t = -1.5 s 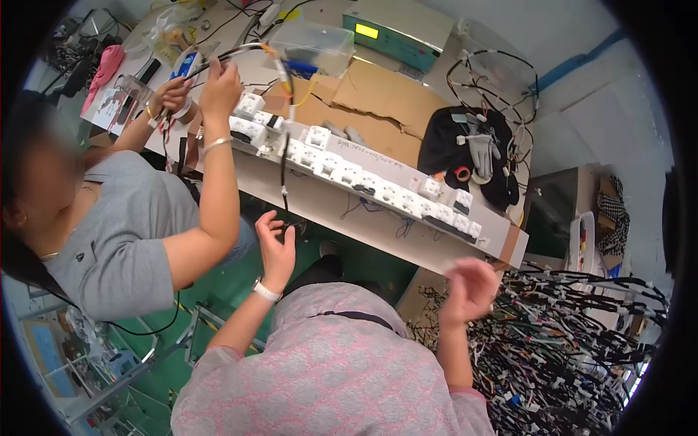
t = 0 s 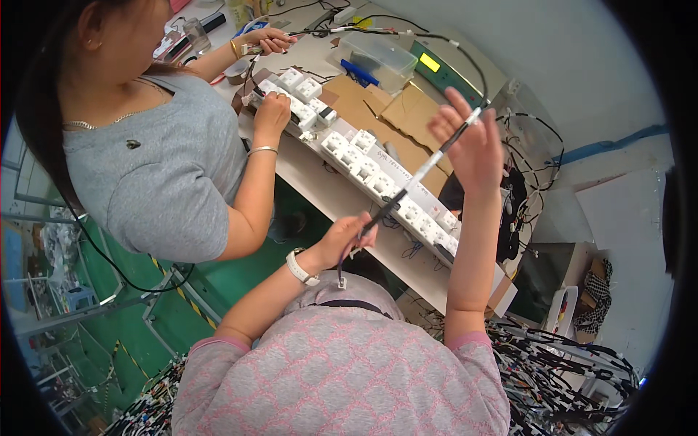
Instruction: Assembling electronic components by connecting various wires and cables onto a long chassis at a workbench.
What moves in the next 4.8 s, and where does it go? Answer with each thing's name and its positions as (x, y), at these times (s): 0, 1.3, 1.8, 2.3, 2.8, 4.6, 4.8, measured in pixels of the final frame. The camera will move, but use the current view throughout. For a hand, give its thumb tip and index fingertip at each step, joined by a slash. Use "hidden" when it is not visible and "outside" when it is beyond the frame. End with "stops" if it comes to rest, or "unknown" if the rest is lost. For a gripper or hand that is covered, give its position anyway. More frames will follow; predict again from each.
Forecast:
branched black wire harness with white connectors: (464, 128) (458, 163) (454, 168) (432, 151) (391, 128) (385, 104) (369, 87)
left hand: (362, 212)/(360, 242) (377, 230)/(377, 226) (362, 209)/(364, 205) (367, 221)/(367, 219) (358, 227)/(353, 222) (337, 257)/(337, 251) (332, 268)/(331, 259)
right hand: (482, 107)/(456, 104) (400, 193)/(386, 205) (395, 211)/(389, 201) (356, 174)/(360, 171) (332, 151)/(336, 150) (377, 260)/(369, 275) (371, 246)/(364, 264)

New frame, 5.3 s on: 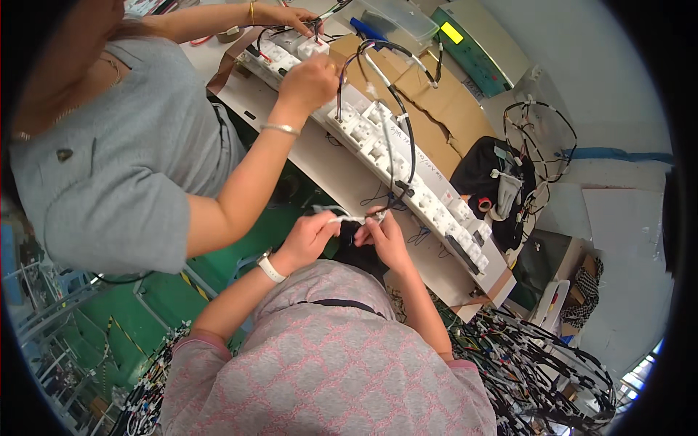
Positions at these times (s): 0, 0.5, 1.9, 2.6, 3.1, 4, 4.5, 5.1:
branched black wire harness with white connectors: (387, 46) (422, 64) (398, 70) (395, 72) (397, 80) (400, 94) (405, 90) (408, 87)
left hand: (337, 222)/(331, 229) (454, 250)/(453, 246) (386, 169)/(396, 180) (358, 158)/(355, 138) (358, 151)/(353, 146) (354, 141)/(350, 144) stops
right hand: (372, 215)/(366, 216) (566, 204)/(555, 183) (403, 179)/(400, 168) (375, 177)/(372, 156) (371, 133)/(372, 122) (372, 127)/(380, 120) (369, 125)/(374, 117) (374, 159)/(389, 129)

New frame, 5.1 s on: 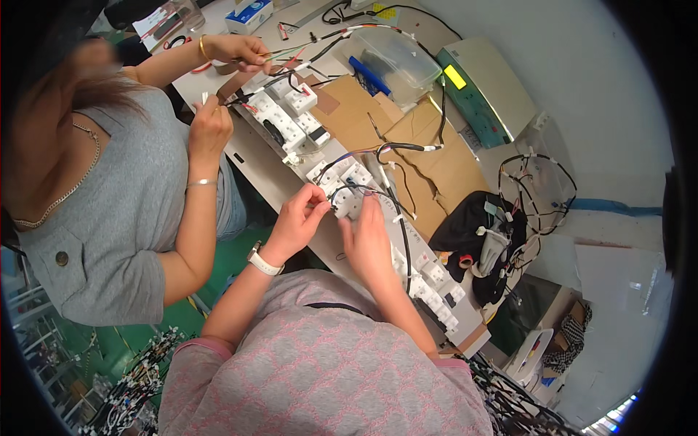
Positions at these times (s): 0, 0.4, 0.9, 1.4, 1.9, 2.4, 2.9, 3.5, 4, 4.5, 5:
branched black wire harness with white connectors: (393, 146) (400, 153) (394, 131) (380, 123) (371, 154) (397, 169) (397, 172) (397, 170) (364, 169) (379, 168) (377, 171)
left hand: (327, 202)/(323, 201) (333, 200)/(329, 199) (325, 192)/(322, 190) (327, 192)/(322, 192) (330, 192)/(315, 186) (409, 305)/(402, 288) (385, 327)/(385, 327) (329, 286)/(324, 283) (296, 235)/(301, 233) (284, 235)/(299, 238) (296, 220)/(299, 213)
right hand: (349, 221)/(367, 191) (395, 322)/(399, 319) (406, 315)/(402, 322) (423, 326)/(419, 334) (430, 300)/(429, 301) (467, 246)/(453, 254) (410, 323)/(395, 319) (549, 345)/(545, 339) (370, 274)/(373, 266) (397, 244)/(406, 238) (385, 265)/(387, 261)

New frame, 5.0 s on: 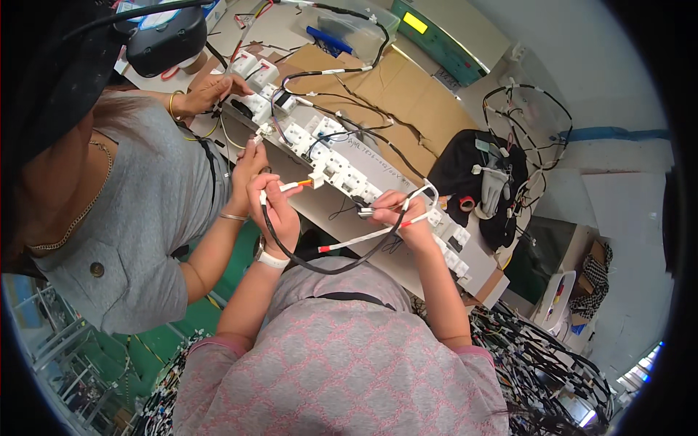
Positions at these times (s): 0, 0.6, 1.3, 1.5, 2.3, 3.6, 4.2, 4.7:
branched black wire harness with white connectors: (344, 120) (353, 115) (351, 109) (351, 112) (345, 106) (340, 104) (340, 105) (346, 130)
left hand: (272, 181)/(275, 175) (306, 171)/(298, 162) (323, 177)/(310, 162) (326, 175)/(303, 146) (332, 175)/(302, 139) (332, 174)/(304, 156) (324, 182)/(317, 179) (335, 258)/(334, 271)
right hand: (374, 214)/(376, 209) (354, 198)/(357, 194) (344, 196)/(354, 193) (343, 192)/(352, 190) (339, 194)/(354, 172) (342, 190)/(353, 172) (337, 189)/(353, 170) (368, 252)/(373, 223)

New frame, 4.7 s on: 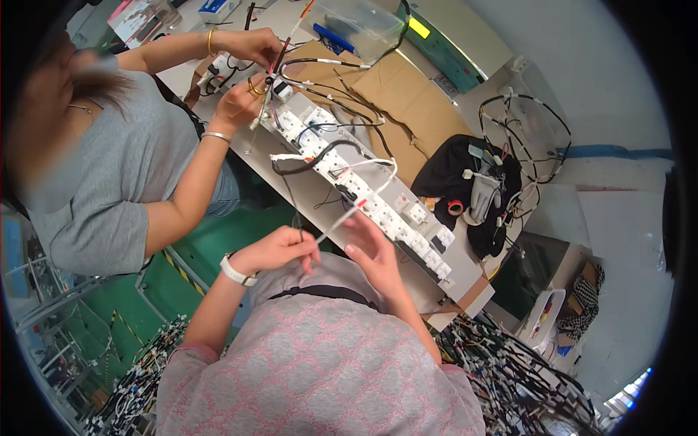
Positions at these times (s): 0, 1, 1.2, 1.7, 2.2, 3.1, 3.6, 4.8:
branched black wire harness with white connectors: (338, 120) (344, 128) (347, 125) (347, 131) (344, 117) (334, 137) (334, 130) (350, 130)
left hand: (315, 244)/(313, 258) (344, 281)/(350, 277) (345, 263)/(353, 259) (367, 270)/(373, 265) (379, 261)/(383, 255) (353, 214)/(358, 210) (358, 214)/(359, 207) (416, 249)/(404, 261)
right hand: (348, 242)/(357, 214) (370, 301)/(368, 284) (344, 303)/(346, 294) (376, 267)/(382, 257) (388, 301)/(381, 286) (378, 243)/(384, 241) (382, 231)/(385, 230) (442, 249)/(429, 237)

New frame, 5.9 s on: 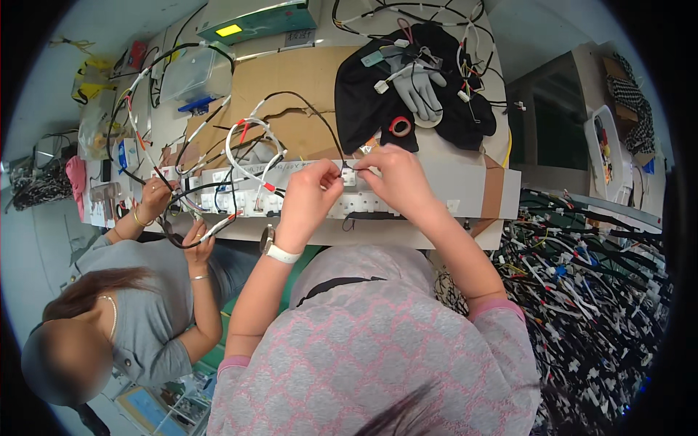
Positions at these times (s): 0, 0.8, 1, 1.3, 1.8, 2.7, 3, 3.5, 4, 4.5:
branched black wire harness with white connectors: (234, 163) (241, 177) (240, 178) (240, 178) (239, 175) (235, 166) (235, 166) (235, 167) (235, 162) (239, 152)
left hand: (343, 182)/(336, 179) (337, 176)/(340, 170) (333, 178)/(340, 172) (331, 182)/(340, 173) (336, 182)/(342, 159) (337, 181)/(351, 168) (337, 182)/(352, 165) (338, 177)/(353, 166) (353, 182)/(357, 164) (359, 184)/(357, 171)
right hand: (363, 169)/(360, 160) (349, 184)/(353, 181) (352, 181)/(354, 179) (351, 183)/(353, 181) (345, 204)/(348, 178) (356, 180)/(358, 178) (356, 179)/(359, 178) (353, 179)/(358, 178) (357, 172)/(366, 172) (360, 171)/(368, 172)

